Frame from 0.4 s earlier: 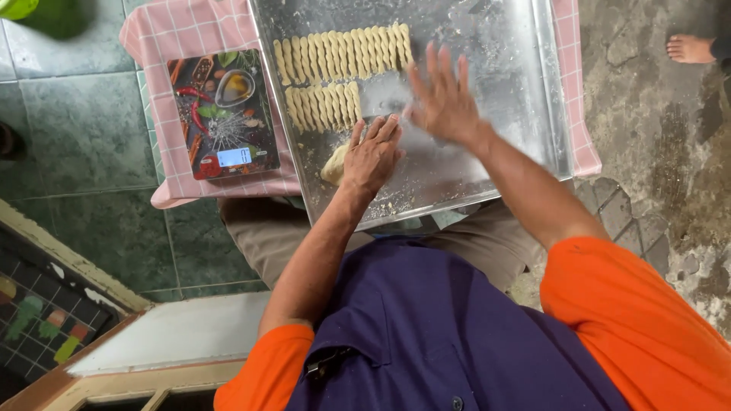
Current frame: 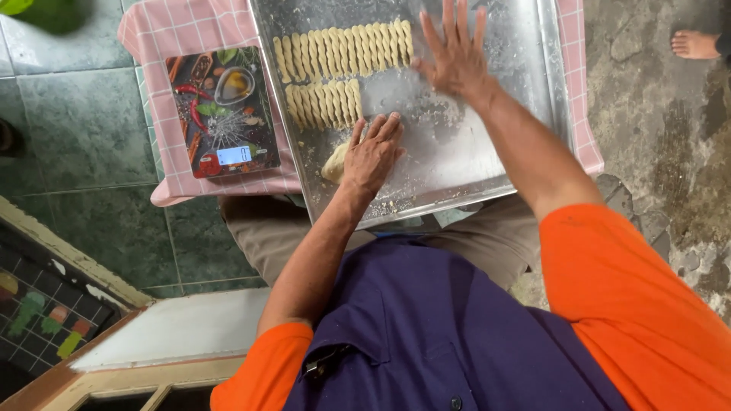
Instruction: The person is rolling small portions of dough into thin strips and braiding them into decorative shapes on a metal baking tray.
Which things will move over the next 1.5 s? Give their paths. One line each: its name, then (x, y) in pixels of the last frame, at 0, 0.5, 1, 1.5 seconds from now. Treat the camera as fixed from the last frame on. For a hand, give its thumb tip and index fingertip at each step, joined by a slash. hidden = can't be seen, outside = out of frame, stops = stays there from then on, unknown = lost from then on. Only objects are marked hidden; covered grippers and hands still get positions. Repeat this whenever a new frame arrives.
right hand: (410, 57)/(420, 8) (402, 136)/(408, 89) (408, 33)/outside (403, 81)/(420, 33)

